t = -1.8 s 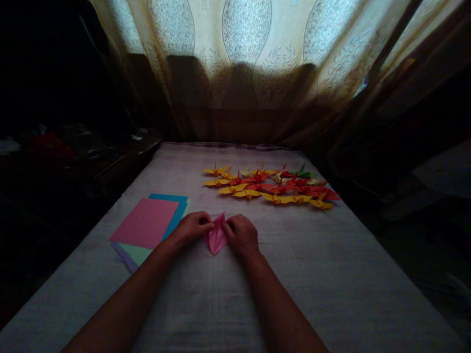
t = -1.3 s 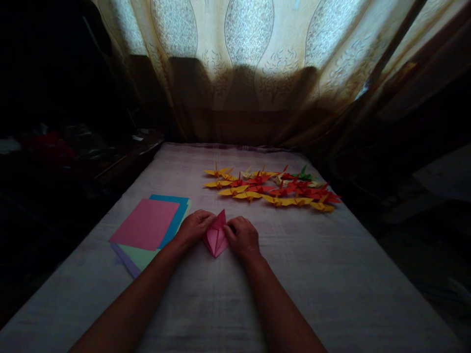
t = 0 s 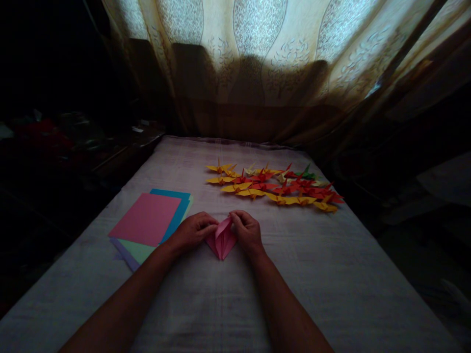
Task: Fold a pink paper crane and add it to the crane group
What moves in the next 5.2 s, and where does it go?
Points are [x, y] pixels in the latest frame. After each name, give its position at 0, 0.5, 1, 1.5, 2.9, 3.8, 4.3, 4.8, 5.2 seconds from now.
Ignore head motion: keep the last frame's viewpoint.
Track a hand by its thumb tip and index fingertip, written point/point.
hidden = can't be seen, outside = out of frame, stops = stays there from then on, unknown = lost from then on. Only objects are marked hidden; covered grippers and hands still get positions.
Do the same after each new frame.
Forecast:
left hand: [215, 227]/[218, 229] [217, 225]/[215, 229] [215, 230]/[218, 229] [213, 239]/[216, 234] [216, 274]/[221, 251] [224, 290]/[225, 247] stops
right hand: [233, 213]/[229, 216] [231, 214]/[228, 217] [232, 215]/[229, 217] [229, 217]/[226, 218] [226, 215]/[226, 219] [230, 216]/[230, 217] [230, 217]/[230, 217] [220, 218]/[231, 217] [232, 206]/[235, 210]

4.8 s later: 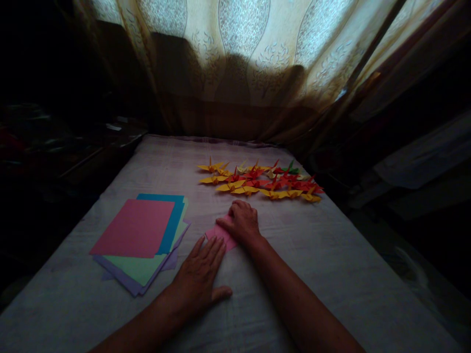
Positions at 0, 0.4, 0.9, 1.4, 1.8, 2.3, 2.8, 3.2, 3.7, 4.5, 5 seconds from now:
partly folded pink origami paper: [222, 235] [224, 233] [216, 234] [218, 238] [220, 235] [228, 227] [229, 226] [229, 227] [231, 225] [223, 229] [217, 227]
left hand: [233, 293]/[228, 247] [232, 293]/[228, 247] [233, 291]/[227, 247] [225, 302]/[224, 258] [219, 274]/[212, 271] [226, 250]/[225, 231] [221, 240]/[222, 229] [221, 239]/[222, 229] [220, 232]/[220, 227] [211, 228]/[213, 216] [210, 231]/[211, 233]
right hand: [218, 218]/[229, 216] [228, 205]/[232, 209] [226, 232]/[218, 219] [225, 233]/[218, 220] [228, 229]/[224, 218] [239, 224]/[237, 212] [246, 229]/[241, 217] [242, 224]/[239, 220] [244, 218]/[242, 224] [242, 218]/[238, 212] [220, 243]/[216, 233]

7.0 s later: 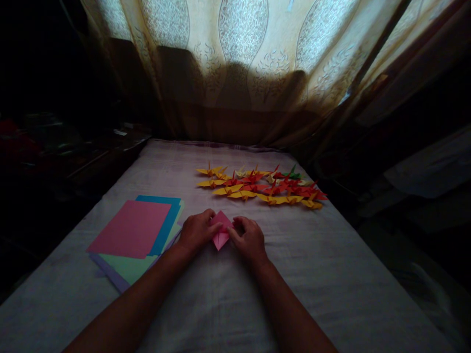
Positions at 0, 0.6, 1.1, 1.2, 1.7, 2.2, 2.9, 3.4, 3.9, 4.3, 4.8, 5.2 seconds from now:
partly folded pink origami paper: [221, 230] [221, 231] [222, 229] [222, 229] [223, 231] [221, 232] [222, 224] [221, 225] [226, 222] [227, 226] [227, 224] [219, 223]
left hand: [218, 225]/[214, 224] [218, 224]/[216, 221] [219, 224]/[217, 222] [218, 223]/[215, 224] [216, 220]/[215, 222] [220, 220]/[217, 224] [217, 214]/[217, 219] [223, 220]/[220, 213] [225, 219]/[228, 217] [225, 218]/[227, 215] [222, 223]/[228, 209] [213, 213]/[214, 213]
right hand: [229, 227]/[232, 222] [233, 228]/[231, 230] [229, 225]/[232, 231] [229, 225]/[232, 230] [230, 224]/[226, 229] [227, 228]/[223, 231] [226, 224]/[227, 217] [227, 220]/[229, 222] [230, 218]/[229, 223] [230, 218]/[230, 224] [235, 216]/[234, 226] [228, 225]/[223, 207]

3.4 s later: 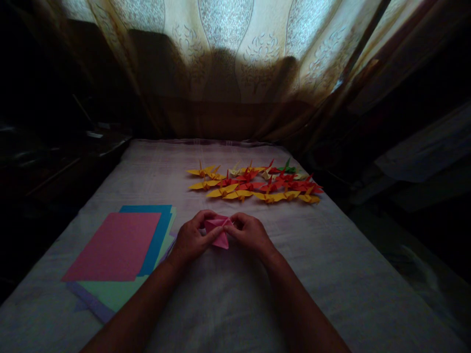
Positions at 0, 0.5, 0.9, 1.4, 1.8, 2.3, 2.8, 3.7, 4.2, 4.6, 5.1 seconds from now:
partly folded pink origami paper: [219, 231] [223, 229] [225, 233] [225, 230] [216, 229] [213, 222] [215, 225] [212, 226] [215, 229] [217, 234] [215, 233]
left hand: [220, 226]/[217, 219] [222, 227]/[225, 224] [222, 227]/[224, 222] [219, 230]/[224, 214] [209, 220]/[210, 219] [199, 214]/[202, 214] [205, 223]/[206, 213] [199, 221]/[198, 199] [206, 225]/[206, 204] [210, 226]/[211, 206] [205, 219]/[206, 208]
right hand: [224, 225]/[226, 226] [227, 223]/[226, 228] [228, 222]/[228, 229] [232, 220]/[233, 230] [225, 231]/[219, 212] [227, 233]/[219, 217] [229, 222]/[225, 221] [229, 221]/[225, 224] [225, 227]/[221, 213] [225, 225]/[224, 229] [227, 215]/[220, 225]

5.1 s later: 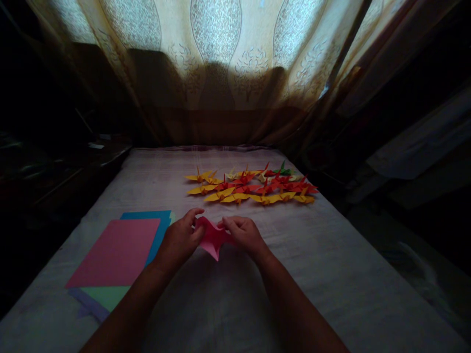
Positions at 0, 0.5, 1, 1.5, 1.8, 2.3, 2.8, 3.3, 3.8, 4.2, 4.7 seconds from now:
partly folded pink origami paper: [213, 236] [215, 242] [215, 237] [213, 243] [215, 241] [217, 240] [220, 227] [220, 221] [216, 234] [225, 230] [225, 230]
left hand: [203, 223]/[204, 212] [206, 229]/[211, 230] [209, 230]/[213, 233] [210, 225]/[212, 228] [213, 225]/[214, 229] [215, 226]/[217, 227] [211, 220]/[212, 217] [213, 220]/[212, 218] [210, 232]/[214, 224] [212, 236]/[218, 219] [217, 231]/[220, 227]
right hand: [223, 218]/[217, 228] [224, 230]/[218, 234] [220, 229]/[217, 232] [221, 233]/[223, 238] [223, 230]/[222, 237] [224, 227]/[219, 219] [230, 223]/[224, 225] [230, 221]/[225, 223] [223, 229]/[215, 222] [231, 220]/[226, 223] [233, 220]/[229, 223]

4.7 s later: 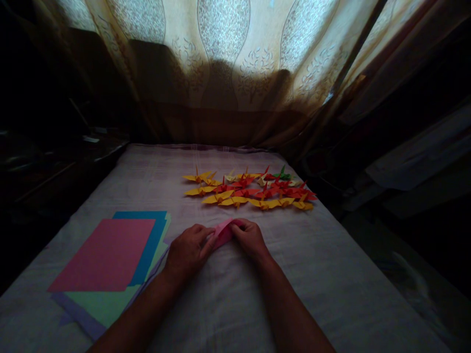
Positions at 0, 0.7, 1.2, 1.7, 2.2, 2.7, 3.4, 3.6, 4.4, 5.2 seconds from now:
left hand: [214, 236]/[217, 231] [221, 230]/[221, 228] [220, 229]/[221, 228] [219, 232]/[219, 231] [221, 230]/[222, 229] [225, 231]/[224, 230] [225, 232]/[223, 235] [224, 233]/[224, 235] [217, 258]/[225, 235] [224, 289]/[226, 253]
right hand: [230, 225]/[226, 227] [233, 221]/[232, 222] [238, 216]/[235, 218] [238, 215]/[234, 218] [234, 219]/[233, 221] [235, 219]/[234, 221] [234, 221]/[230, 220] [232, 220]/[231, 224] stops

